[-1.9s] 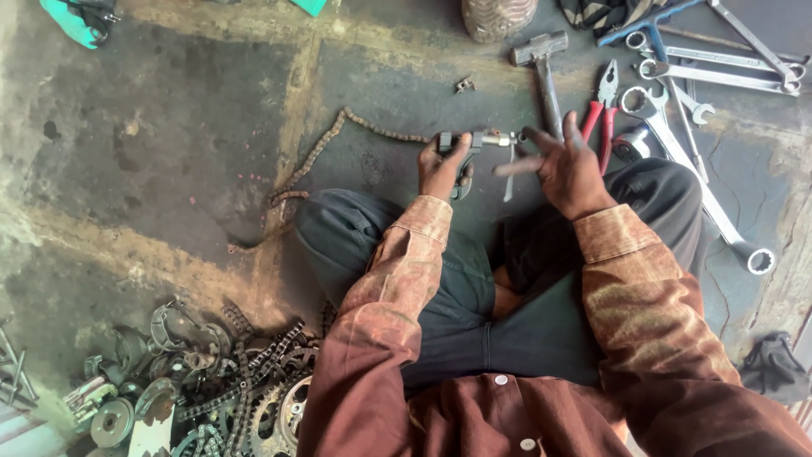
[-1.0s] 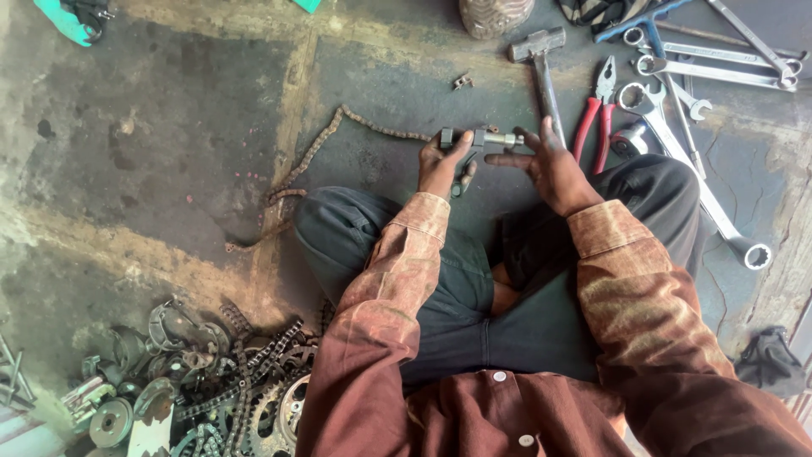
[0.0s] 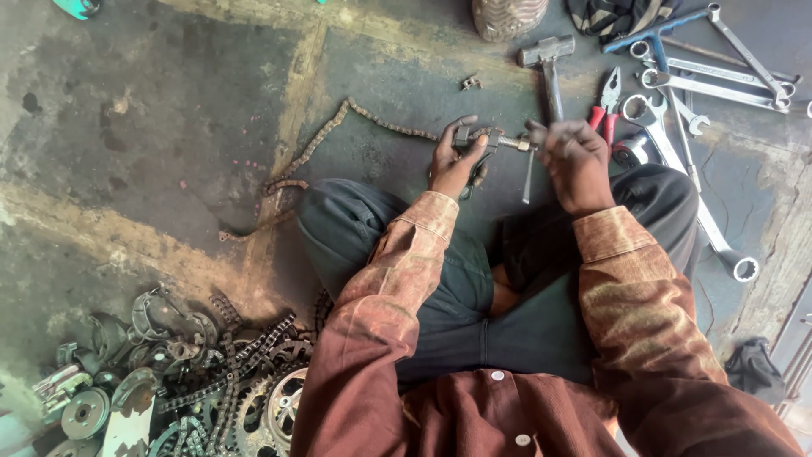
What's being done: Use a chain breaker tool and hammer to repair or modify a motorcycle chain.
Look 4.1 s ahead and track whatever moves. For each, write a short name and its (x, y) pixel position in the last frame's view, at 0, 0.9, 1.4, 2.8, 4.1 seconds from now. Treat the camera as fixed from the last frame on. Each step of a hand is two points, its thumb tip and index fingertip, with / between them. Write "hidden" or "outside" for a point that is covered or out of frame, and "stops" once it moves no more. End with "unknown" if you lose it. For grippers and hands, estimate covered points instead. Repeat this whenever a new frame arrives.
black chain breaker body: (473, 147) (480, 152) (484, 167) (494, 168) (512, 166)
silver chain breaker screw with T-handle: (520, 145) (527, 150) (523, 150) (517, 183) (527, 138)
left hand: (487, 141)/(477, 121) (489, 143)/(487, 138) (494, 145)/(491, 138) (506, 154)/(504, 130) (520, 165)/(516, 145)
right hand: (550, 141)/(552, 137) (520, 162)/(518, 147) (545, 156)/(526, 144) (503, 180)/(509, 163) (536, 140)/(539, 124)

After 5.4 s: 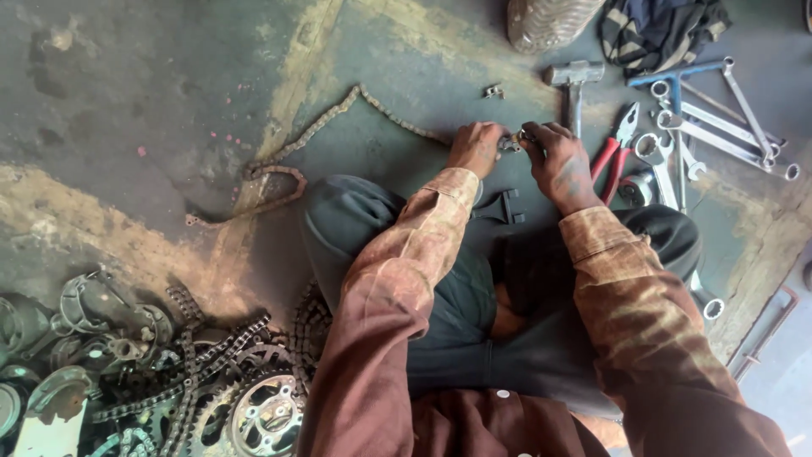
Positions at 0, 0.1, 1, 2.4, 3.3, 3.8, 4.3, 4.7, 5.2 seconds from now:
left hand: (497, 152)/(506, 133) (495, 146)/(506, 131) (495, 135)/(505, 128) (509, 144)/(515, 119) (517, 144)/(515, 126) stops
right hand: (522, 141)/(524, 126) (520, 142)/(522, 128) (520, 137)/(520, 123) (522, 141)/(518, 124) (602, 97)/(609, 80) (547, 153)/(572, 142) (548, 146)/(570, 136) (546, 141)/(567, 131) (544, 148)/(565, 137)

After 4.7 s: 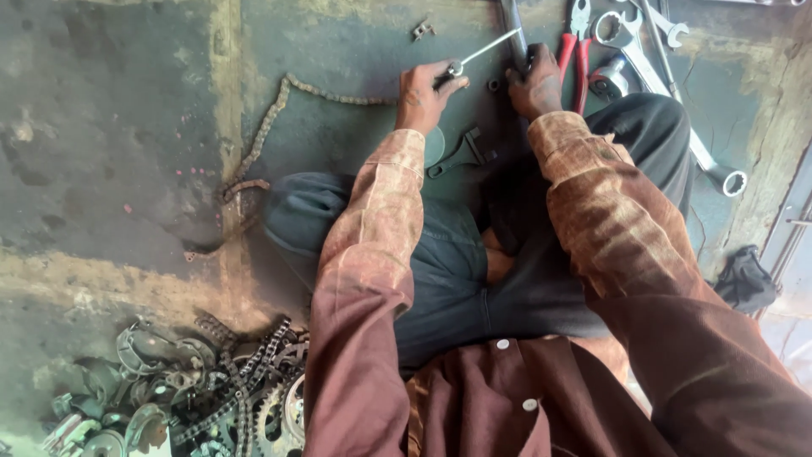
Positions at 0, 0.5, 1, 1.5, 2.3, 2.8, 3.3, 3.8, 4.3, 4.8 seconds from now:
silver chain breaker screw with T-handle: (457, 67) (459, 76) (458, 73) (460, 77) (458, 83) (457, 86) (459, 84) (460, 84) (453, 87) (434, 76)
steel hammer: (514, 23) (511, 26) (511, 24) (513, 26) (663, 13) (482, 105) (474, 113) (474, 114) (507, 98) (496, 110)
rusty motorcycle chain: (288, 79) (289, 85) (289, 85) (290, 86) (290, 87) (288, 92) (287, 91) (289, 93) (284, 94) (282, 96)
left hand: (467, 86)/(458, 70) (466, 87)/(458, 68) (466, 86)/(459, 66) (467, 89)/(459, 67) (464, 93)/(455, 72) (460, 97)/(450, 76) (461, 98)/(449, 76) (460, 97)/(450, 75) (459, 100)/(450, 83) (446, 86)/(437, 73)
right hand: (509, 71)/(529, 53) (510, 79)/(529, 60) (509, 78)/(530, 59) (512, 69)/(527, 55) (626, 25)/outside (472, 150)/(498, 97) (466, 157)/(489, 107) (466, 158)/(487, 109) (493, 153)/(523, 97) (487, 150)/(507, 105)

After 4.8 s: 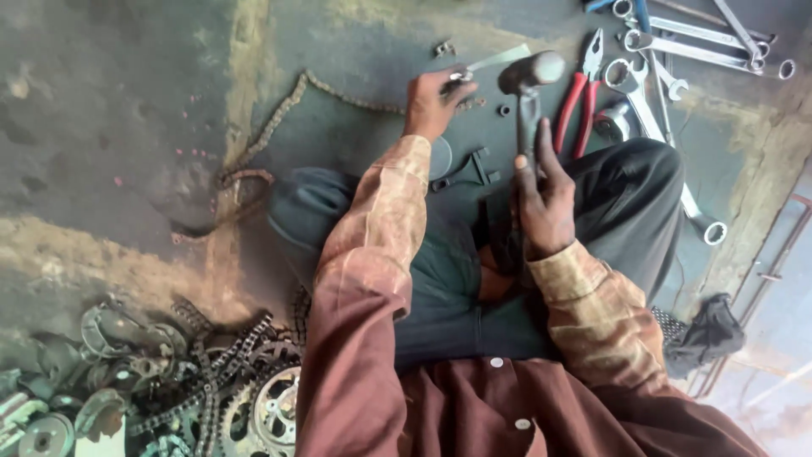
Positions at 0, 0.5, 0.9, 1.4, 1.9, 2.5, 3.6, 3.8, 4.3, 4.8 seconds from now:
silver chain breaker screw with T-handle: (464, 76) (467, 83) (467, 86) (469, 87) (474, 91) stops
steel hammer: (528, 122) (551, 117) (545, 117) (541, 117) (518, 122) (518, 121) (514, 126) stops
left hand: (475, 88)/(467, 74) (478, 96)/(471, 82) (475, 98)/(472, 79) (478, 99)/(474, 79) (484, 101)/(476, 82) stops
right hand: (517, 161)/(542, 118) (538, 151)/(564, 116) (534, 153)/(559, 118) (530, 155)/(555, 118) (511, 161)/(536, 118) (509, 161)/(532, 121) stops

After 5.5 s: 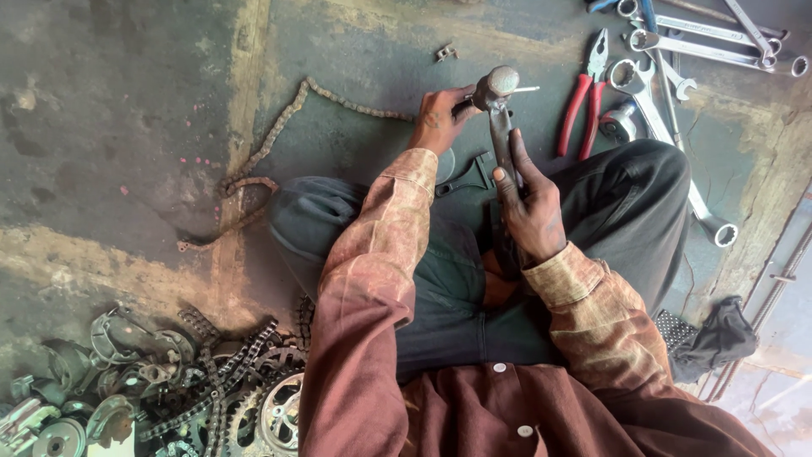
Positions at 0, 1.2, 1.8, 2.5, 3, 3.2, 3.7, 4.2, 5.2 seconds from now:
steel hammer: (501, 132) (500, 134) (503, 123) (528, 124) (498, 132) (498, 133) (493, 132) (496, 131) (484, 123)
left hand: (476, 108)/(475, 83) (480, 108)/(473, 85) (475, 111)/(468, 95) (478, 109)/(472, 90) (478, 107)/(471, 82) (477, 107)/(471, 84) (476, 111)/(472, 85) (481, 109)/(470, 84) (473, 118)/(467, 101)
right hand: (497, 171)/(517, 131) (501, 171)/(520, 130) (502, 168)/(521, 127) (523, 163)/(543, 124) (497, 169)/(515, 130) (496, 171)/(514, 130) (493, 172)/(509, 131) (494, 169)/(512, 129) (498, 161)/(515, 121)

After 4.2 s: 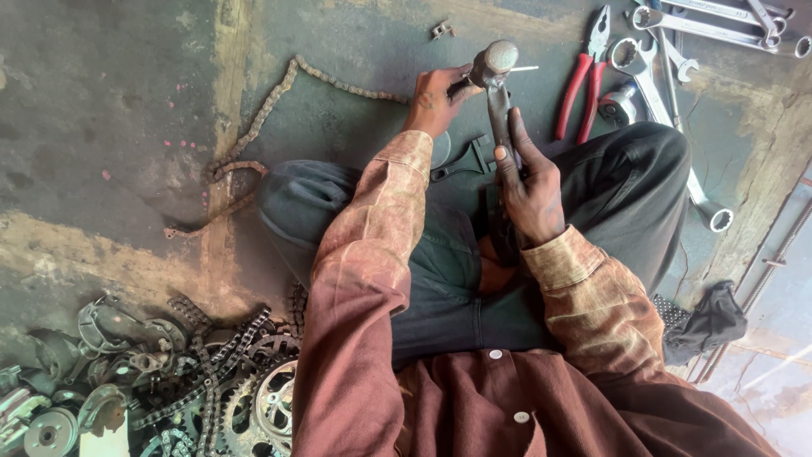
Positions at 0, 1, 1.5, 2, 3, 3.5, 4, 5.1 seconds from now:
silver chain breaker screw with T-handle: (468, 77) (470, 81) (463, 67) (429, 57) (471, 98) (463, 90) (465, 56) (465, 56)
steel hammer: (500, 112) (482, 99) (558, 70) (573, 46) (596, 62) (589, 63) stops
left hand: (481, 89)/(470, 62) (472, 98)/(467, 81) (473, 80)/(466, 67) (438, 65)/(424, 65) (454, 106)/(448, 94) (458, 117)/(454, 89) (464, 117)/(460, 69) (473, 104)/(475, 91)
right hand: (496, 152)/(515, 109) (501, 144)/(519, 102) (542, 105)/(571, 66) (530, 90)/(567, 45) (530, 109)/(547, 55) (502, 118)/(511, 83) (501, 115)/(501, 97) (481, 116)/(491, 102)

